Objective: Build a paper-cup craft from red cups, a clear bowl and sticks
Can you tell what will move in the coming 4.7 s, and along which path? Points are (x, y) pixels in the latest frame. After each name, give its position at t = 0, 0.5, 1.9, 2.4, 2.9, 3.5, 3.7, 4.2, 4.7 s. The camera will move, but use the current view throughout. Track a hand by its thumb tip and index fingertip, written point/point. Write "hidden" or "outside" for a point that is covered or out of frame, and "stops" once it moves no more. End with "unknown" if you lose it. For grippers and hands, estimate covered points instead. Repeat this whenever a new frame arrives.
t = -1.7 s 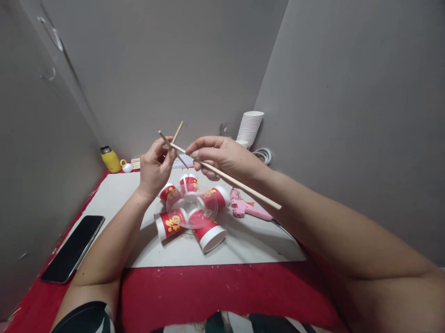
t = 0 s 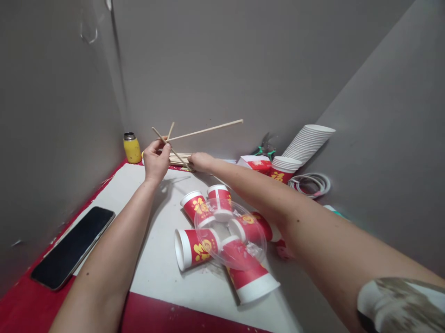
crossed pair of wooden sticks: (167, 142) (166, 144) (170, 147) (178, 153) (186, 154) (189, 154) stops
wooden stick: (205, 130) (202, 142) (203, 149) (209, 158) (217, 169) stops
wooden stick: hidden (195, 154) (243, 126) (290, 164) (321, 176) (305, 196) (324, 199) (299, 215) (299, 237)
wooden stick: hidden hidden (236, 135) (309, 156) (341, 170) (323, 192) (348, 190) (313, 204) (306, 219)
left hand: (169, 144)/(169, 139) (170, 145)/(169, 140) (173, 150)/(172, 144) (183, 153)/(181, 147) (189, 157)/(188, 149) (194, 156)/(191, 150) stops
right hand: (189, 170)/(190, 165) (198, 165)/(199, 160) (227, 153)/(230, 154) (300, 175)/(286, 160) (334, 225)/(314, 207) (325, 234)/(298, 223) (341, 236)/(311, 229) (324, 246)/(295, 235) (312, 242)/(289, 240)

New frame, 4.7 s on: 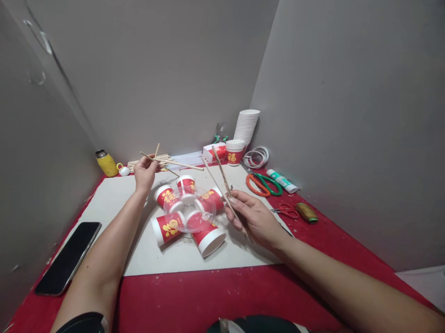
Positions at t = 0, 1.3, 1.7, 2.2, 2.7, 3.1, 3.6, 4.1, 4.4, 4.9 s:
crossed pair of wooden sticks: (154, 159) (146, 155) (147, 158) (149, 157) (157, 153) (169, 153) (142, 154) (146, 156) stops
wooden stick: (179, 164) (175, 156) (175, 157) (177, 157) (191, 171) (192, 175) (234, 167) (223, 176) (213, 184) (213, 184)
wooden stick: (225, 198) (233, 191) (239, 190) (245, 188) (252, 186) (232, 191) (237, 168) (226, 176) (216, 183) (216, 183)
wooden stick: (227, 185) (232, 185) (237, 181) (247, 182) (253, 179) (231, 188) (223, 186) (217, 185) stops
left hand: (158, 162)/(155, 157) (150, 158)/(147, 153) (150, 159)/(147, 155) (152, 160)/(149, 154) (162, 156)/(159, 149) (171, 161)/(171, 149) (146, 155)/(145, 150) (149, 157)/(149, 153) stops
right hand: (227, 198)/(224, 203) (227, 196)/(220, 195) (228, 198)/(226, 198) (231, 196)/(228, 197) (238, 184)/(226, 185) (218, 199)/(212, 203) (233, 171)/(232, 173) (227, 175)/(226, 171) (223, 193)/(215, 184) (212, 215)/(197, 202)

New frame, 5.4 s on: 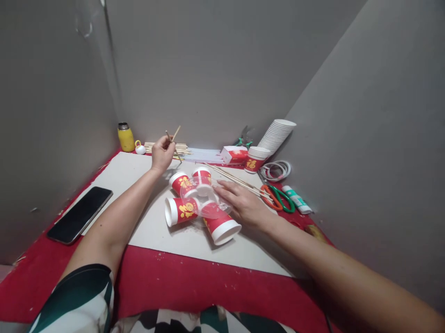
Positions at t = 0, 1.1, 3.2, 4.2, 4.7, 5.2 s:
crossed pair of wooden sticks: (171, 141) (173, 142) (174, 152) (183, 152) (185, 151) (194, 156)
wooden stick: (238, 182) (238, 182) (238, 182) (238, 174) (238, 173) (251, 169)
left hand: (174, 144)/(174, 140) (174, 142)/(174, 141) (172, 152)/(169, 152) (167, 155)/(165, 155) (165, 155)/(164, 154) unknown

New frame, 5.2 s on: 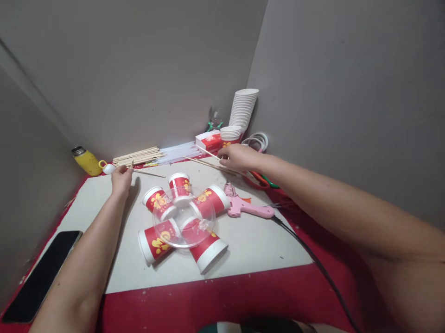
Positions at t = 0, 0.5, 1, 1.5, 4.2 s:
wooden stick: (222, 160) (244, 169) (335, 117) (254, 189) hidden
right hand: (222, 162)/(218, 163) (235, 164)/(237, 167) (293, 120)/(294, 118) (232, 190)/(230, 195) unknown

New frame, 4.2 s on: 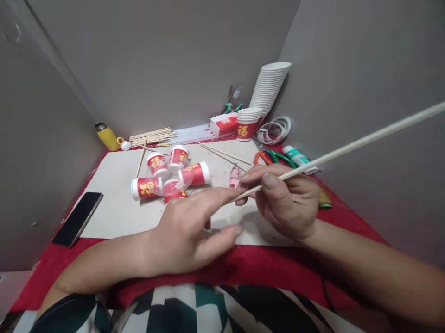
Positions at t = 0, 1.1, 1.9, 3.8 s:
wooden stick: hidden (242, 208) (231, 210) (239, 214)
pink hot glue gun: (236, 179) (236, 179) hidden (291, 139)
left hand: (239, 234)/(243, 207) (261, 235)/(254, 246) (251, 220)/(242, 229) (149, 171)/(150, 167)

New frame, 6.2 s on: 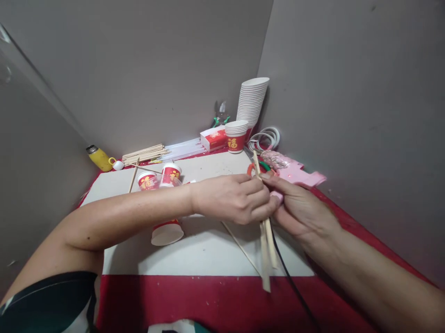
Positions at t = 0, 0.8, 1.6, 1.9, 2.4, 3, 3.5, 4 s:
wooden stick: (236, 241) (236, 241) (226, 231) (225, 231) (218, 241) (213, 233) (206, 226) (203, 246)
wooden stick: (266, 211) hidden (275, 204) (286, 211) (284, 209) (278, 216) (261, 226) (251, 223)
pink hot glue gun: (290, 172) hidden (301, 171) (299, 175) (295, 177) (291, 185) (268, 198) (260, 199)
left hand: (266, 208)/(270, 202) (162, 153)/(168, 144) (221, 222)/(221, 209) (220, 223)/(221, 209) (221, 235)/(222, 222) (221, 223)/(227, 215) (218, 218)/(227, 209) (229, 214)/(230, 214)

